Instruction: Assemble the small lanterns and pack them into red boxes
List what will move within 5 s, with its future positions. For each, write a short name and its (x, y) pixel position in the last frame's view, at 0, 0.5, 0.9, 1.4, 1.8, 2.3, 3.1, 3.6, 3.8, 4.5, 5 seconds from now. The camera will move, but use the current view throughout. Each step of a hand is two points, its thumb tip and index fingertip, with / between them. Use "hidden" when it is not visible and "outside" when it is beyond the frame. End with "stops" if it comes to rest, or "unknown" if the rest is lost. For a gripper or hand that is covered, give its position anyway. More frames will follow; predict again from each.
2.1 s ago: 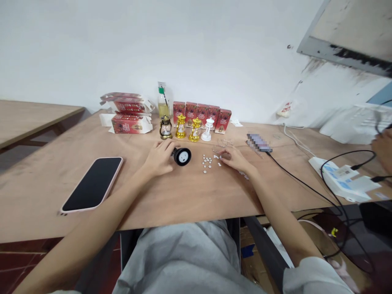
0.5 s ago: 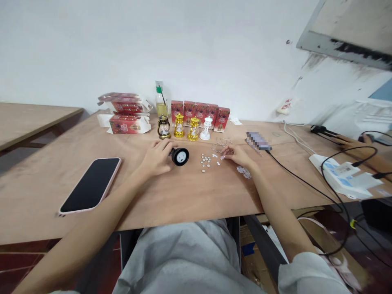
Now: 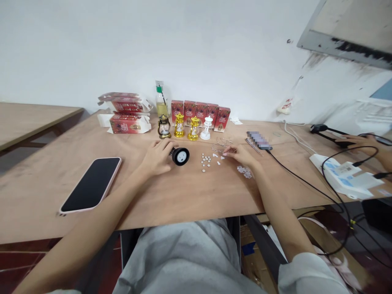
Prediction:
small white battery cover: hidden hidden hidden hidden (220, 166) (217, 190) (194, 159) (181, 158) (181, 160) (182, 159) (185, 158)
small white battery cover: hidden hidden hidden hidden (221, 168) (216, 193) (218, 189) stops
left hand: (167, 163)/(178, 148) (168, 162)/(178, 148) (168, 162)/(178, 148) (168, 163)/(178, 148) (167, 162)/(178, 148) (168, 162)/(178, 148) (181, 162)/(183, 148) (183, 158)/(178, 144) (183, 157)/(179, 144) (182, 155)/(179, 145) (180, 154)/(179, 146)
right hand: (223, 155)/(224, 155) (222, 158)/(223, 158) (222, 158)/(223, 159) (224, 154)/(223, 157) (225, 175)/(219, 171) (221, 211)/(214, 191) (199, 159)/(195, 159) (183, 157)/(183, 158) (181, 159)/(182, 159) (182, 157)/(184, 160) (183, 157)/(190, 153)

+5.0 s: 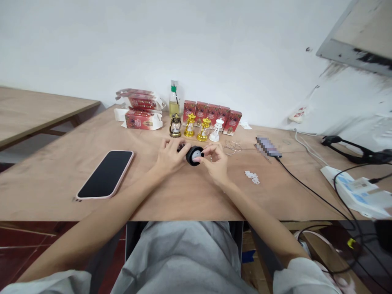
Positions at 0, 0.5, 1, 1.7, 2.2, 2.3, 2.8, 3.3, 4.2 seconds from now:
black mini lantern: (193, 154) (195, 156) (195, 155) (184, 148) (186, 156) (187, 156) (185, 154) (184, 154) (176, 143)
thin wire lantern handle: hidden hidden hidden hidden hidden hidden (234, 147) (243, 144) (196, 164)
left hand: (191, 153)/(190, 145) (190, 152)/(193, 147) (195, 156)/(193, 146) (192, 154)/(185, 138) (188, 143)/(185, 145) (189, 145)/(186, 145) (185, 143)/(185, 146) (185, 142)/(186, 146) (168, 139)/(172, 139)
right hand: (195, 156)/(201, 152) (194, 163)/(200, 150) (196, 161)/(198, 149) (224, 141)/(223, 140) (225, 152)/(226, 151) (226, 152)/(227, 152) (236, 147)/(233, 146) (249, 141)/(246, 138) (203, 170)/(198, 159)

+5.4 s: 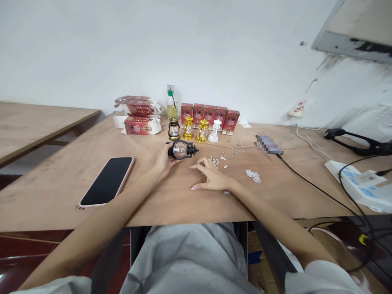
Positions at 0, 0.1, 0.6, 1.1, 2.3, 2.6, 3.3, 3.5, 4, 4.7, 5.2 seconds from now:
black mini lantern: (181, 149) (182, 149) (188, 153) (190, 153) (188, 152) (189, 152) (190, 152) (194, 152) (200, 157) (197, 152) (197, 153)
thin wire lantern handle: (194, 170) (194, 170) (203, 159) (205, 159) (204, 157) (205, 158) (207, 156) (210, 154) hidden hidden hidden
left hand: (173, 144)/(176, 145) (174, 144)/(175, 145) (181, 146)/(185, 145) (183, 147)/(186, 145) (179, 145)/(184, 143) (181, 146)/(183, 142) (180, 146)/(185, 144) (189, 150)/(186, 147) (202, 166)/(197, 153) (151, 133)/(147, 116) (148, 135)/(145, 126)
right hand: (191, 191)/(189, 170) (191, 190)/(190, 173) (199, 168)/(206, 151) (200, 167)/(207, 150) (200, 166)/(206, 149) (205, 164)/(205, 149) (203, 165)/(207, 148) (207, 160)/(210, 145) (215, 160)/(204, 148) (199, 171)/(195, 167) (196, 177)/(194, 171)

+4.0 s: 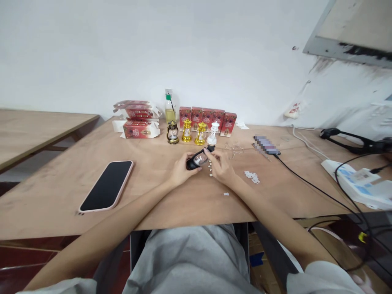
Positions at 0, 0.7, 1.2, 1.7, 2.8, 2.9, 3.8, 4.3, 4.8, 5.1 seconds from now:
black mini lantern: (199, 159) (196, 154) (197, 155) (197, 155) (192, 164) stops
red lantern box: (138, 130) (138, 130) (139, 132) (141, 137) (171, 137) (175, 141) (172, 153) (174, 153) (172, 153) (171, 155)
left hand: (202, 168)/(197, 156) (151, 137)/(147, 120) (147, 139)/(144, 130) (147, 139)/(141, 133) (176, 146)/(163, 132) (179, 152)/(166, 137) (175, 157)/(179, 148) (177, 163)/(176, 146) (179, 161)/(175, 138) (175, 160)/(176, 146)
right hand: (214, 162)/(203, 150) (199, 173)/(194, 170) (195, 180)/(193, 174) (196, 179)/(193, 174) (195, 134)/(190, 135) (193, 137)/(189, 141) (189, 153)/(187, 146) (183, 157)/(183, 142) (189, 151)/(189, 145) (195, 149)/(186, 147)

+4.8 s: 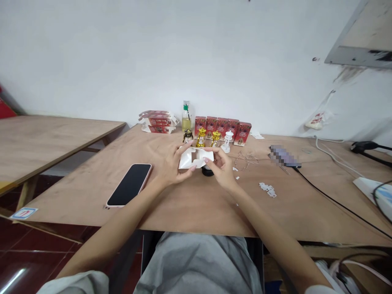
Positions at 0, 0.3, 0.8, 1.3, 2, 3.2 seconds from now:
left hand: (194, 166)/(193, 145) (191, 165)/(192, 152) (196, 173)/(197, 159) (198, 174)/(196, 166) (199, 176)/(191, 165) (201, 175)/(196, 158)
right hand: (205, 158)/(205, 152) (210, 156)/(202, 154) (199, 164)/(205, 159) (199, 166)/(203, 160) (195, 169)/(200, 157) (197, 166)/(204, 157)

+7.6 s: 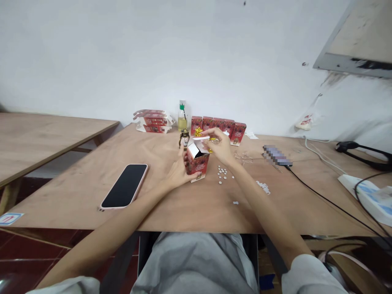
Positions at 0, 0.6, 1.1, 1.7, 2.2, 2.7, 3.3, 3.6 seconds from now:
red lantern box: (196, 161) (196, 163) (228, 141) (249, 137) stops
white mini lantern: (226, 134) (226, 134) (226, 134) (226, 134) (223, 142) (215, 141) (195, 157) (199, 159)
right hand: (200, 140)/(200, 136) (196, 160)/(196, 156) (224, 147)/(230, 125) (249, 137)/(252, 126) (218, 141)/(221, 132) (214, 142)/(217, 140) (217, 170)/(221, 168) (222, 178)/(225, 176)

